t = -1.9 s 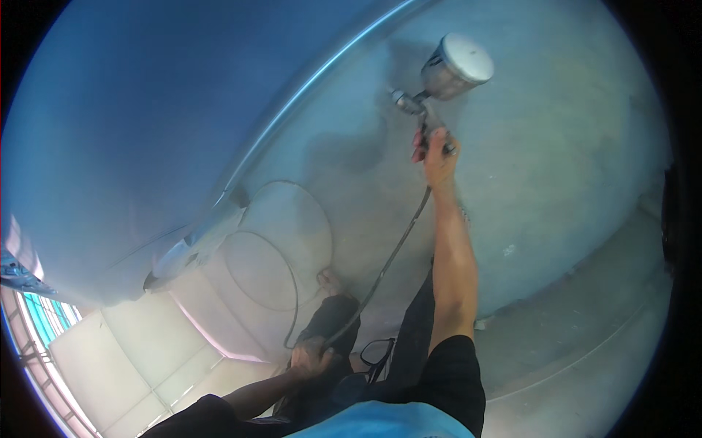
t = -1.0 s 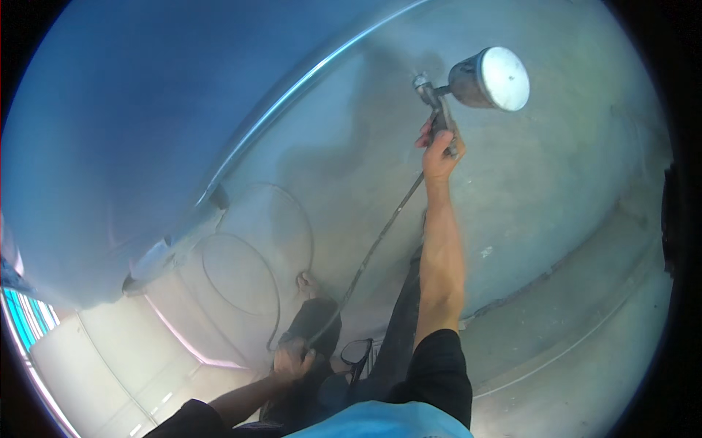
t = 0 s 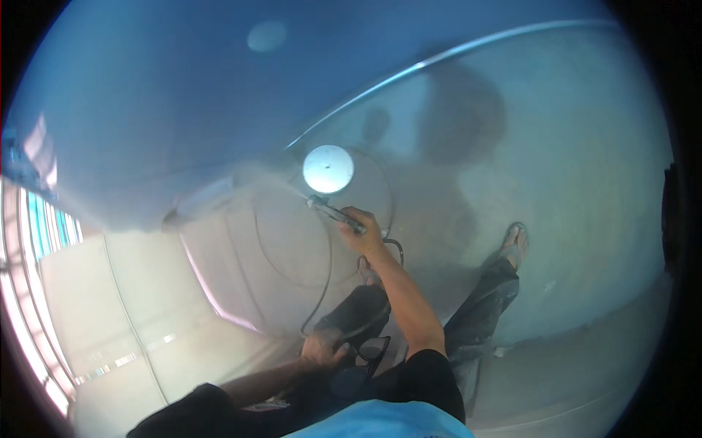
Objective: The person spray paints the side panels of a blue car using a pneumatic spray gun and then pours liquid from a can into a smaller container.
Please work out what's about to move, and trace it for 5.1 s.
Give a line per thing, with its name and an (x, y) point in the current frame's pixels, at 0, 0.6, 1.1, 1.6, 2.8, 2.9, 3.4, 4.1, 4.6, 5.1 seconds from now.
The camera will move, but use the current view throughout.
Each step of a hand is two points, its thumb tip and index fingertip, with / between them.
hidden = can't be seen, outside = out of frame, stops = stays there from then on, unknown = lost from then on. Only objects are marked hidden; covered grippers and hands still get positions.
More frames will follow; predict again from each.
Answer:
metal spray gun with paint cup: (329, 197) (587, 103) (597, 118) (586, 105) hidden hidden hidden hidden hidden hidden
black air hose: (373, 293) (466, 249) (429, 233) (493, 295) hidden hidden hidden hidden hidden hidden
left hand: (347, 347)/(340, 337) (349, 335)/(343, 324) (328, 329)/(324, 325) (409, 363)/(397, 357) (584, 373)/(570, 374) (579, 372)/(566, 373) (640, 336)/(634, 340) unknown
right hand: (337, 223)/(341, 213) (588, 133)/(557, 123) (591, 137)/(564, 125) (591, 153)/(567, 140) unknown

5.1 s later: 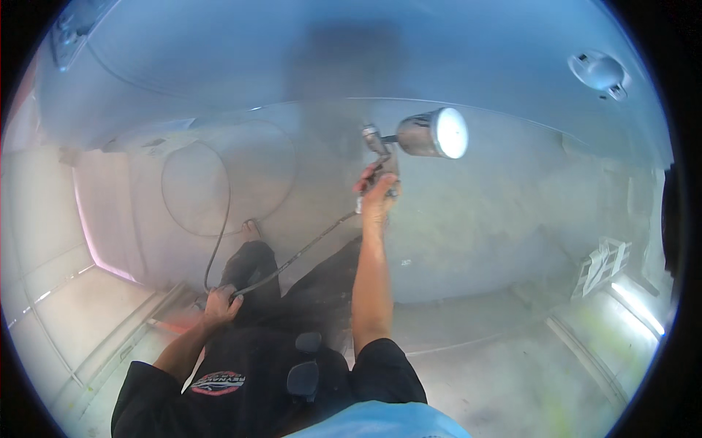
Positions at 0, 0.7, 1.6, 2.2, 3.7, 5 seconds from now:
metal spray gun with paint cup: (399, 142) (512, 155) (373, 138) (261, 131) (484, 123) (441, 111)
black air hose: (294, 258) (335, 216) (268, 256) (284, 287) (292, 260) (263, 263)
left hand: (249, 301)/(242, 301) (240, 272)/(235, 269) (228, 297)/(222, 297) (264, 308)/(257, 311) (222, 280)/(217, 282) (191, 266)/(187, 273)
right hand: (396, 176)/(375, 171) (506, 170)/(483, 161) (350, 175)/(352, 166) (266, 176)/(270, 168) (457, 147)/(445, 152) (416, 142)/(396, 151)

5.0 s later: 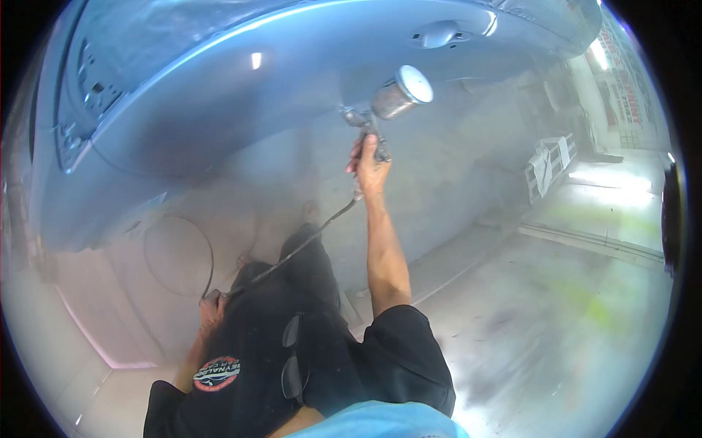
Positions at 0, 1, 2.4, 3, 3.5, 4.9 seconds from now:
metal spray gun with paint cup: (378, 112) (443, 110) (417, 107) (469, 73) (428, 82) (398, 67)
black air hose: (294, 252) (302, 234) (302, 249) (315, 180) (290, 199) (278, 223)
left hand: (223, 293)/(219, 302) (211, 273)/(214, 284) (200, 283)/(206, 293) (206, 237)/(210, 250) (196, 249)/(201, 261) (192, 260)/(200, 272)
right hand: (371, 134)/(358, 143) (431, 124)/(418, 131) (402, 122)/(385, 132) (459, 77)/(446, 88) (410, 95)/(400, 103) (388, 89)/(375, 100)

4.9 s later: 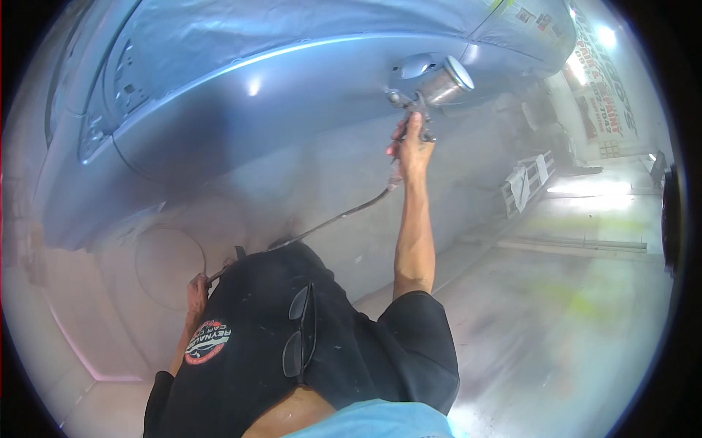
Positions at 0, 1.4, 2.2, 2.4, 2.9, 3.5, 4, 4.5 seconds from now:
metal spray gun with paint cup: (426, 96) (368, 95) (419, 88) (479, 85) (537, 76) (511, 55) (305, 12) (475, 57)
black air hose: (307, 232) (275, 289) (306, 265) (339, 259) (394, 206) (353, 256) (278, 301) (344, 237)
left hand: (202, 273)/(208, 286) (201, 312)/(210, 320) (200, 306)/(210, 318) (205, 305)/(213, 316) (219, 294)/(222, 297) (206, 308)/(212, 311) (197, 315)/(205, 320) (208, 294)/(211, 299)
right hand: (417, 114)/(402, 122) (350, 133)/(340, 150) (413, 108)/(394, 123) (479, 99)/(457, 110) (534, 74)/(520, 85) (514, 62)/(495, 82) (265, 69)/(266, 115) (474, 72)/(448, 88)

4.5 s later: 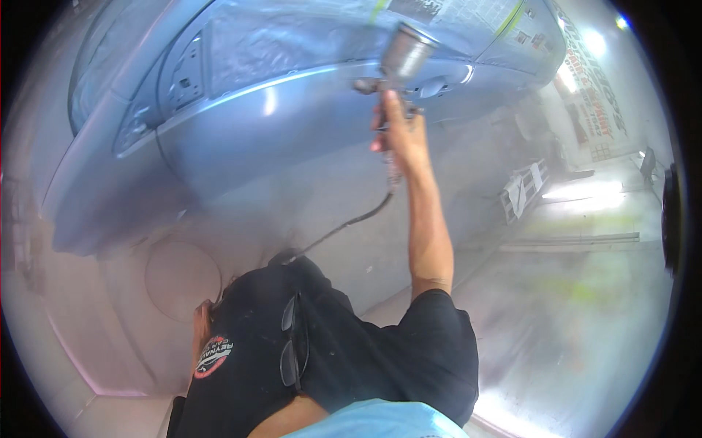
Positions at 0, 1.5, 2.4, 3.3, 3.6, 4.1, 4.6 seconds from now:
metal spray gun with paint cup: (395, 79) (132, 285) (43, 347) (57, 339) (87, 411) (76, 354) (88, 351)
black air hose: (313, 245) (202, 408) (129, 412) (124, 411) (121, 405) (124, 404) (129, 400)
left hand: (209, 302)/(212, 309) (173, 407)/(185, 415) (128, 399)/(137, 407) (112, 397)/(121, 403) (109, 393)/(119, 399) (109, 392)/(117, 400) (111, 397)/(117, 405)
right hand: (392, 92)/(379, 111) (139, 318)/(161, 293) (51, 362)/(62, 351) (64, 345)/(94, 341) (73, 375)/(110, 355) (87, 369)/(92, 364) (94, 368)/(99, 361)

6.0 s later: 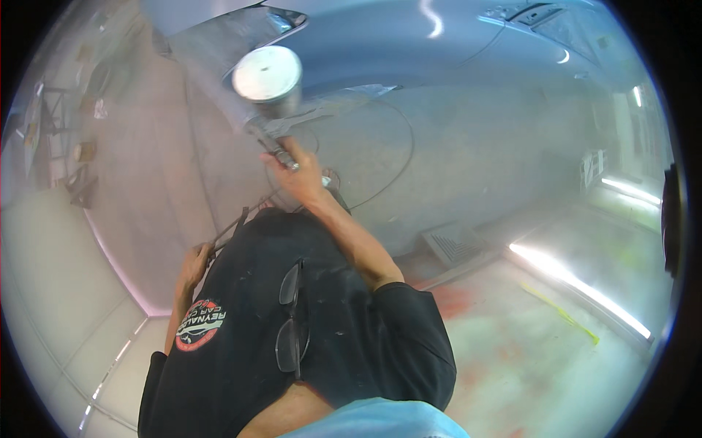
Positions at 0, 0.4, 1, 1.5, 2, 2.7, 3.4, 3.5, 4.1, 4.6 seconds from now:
metal spray gun with paint cup: (268, 115) (443, 82) (503, 112) (346, 135) (351, 132) (492, 121) (332, 139) (302, 140) (429, 131) (430, 131)
black air hose: (252, 210) (333, 193) (354, 190) (261, 231) (265, 235) (344, 197) (248, 237) (248, 241) (309, 212) (325, 192)
left hand: (211, 242)/(212, 257) (225, 234)/(226, 250) (236, 236)/(236, 245) (192, 265)/(195, 278) (191, 278)/(195, 289) (224, 259)/(222, 275) (192, 276)/(194, 291) (192, 279)/(193, 293) (208, 271)/(207, 286) (207, 270)/(206, 285)
right hand: (266, 154)/(279, 144) (430, 108)/(418, 111) (481, 117)/(475, 122) (322, 158)/(331, 159) (333, 159)/(332, 161) (479, 121)/(469, 125) (307, 161)/(318, 159) (287, 166)/(298, 163) (417, 144)/(406, 144) (429, 137)/(415, 137)

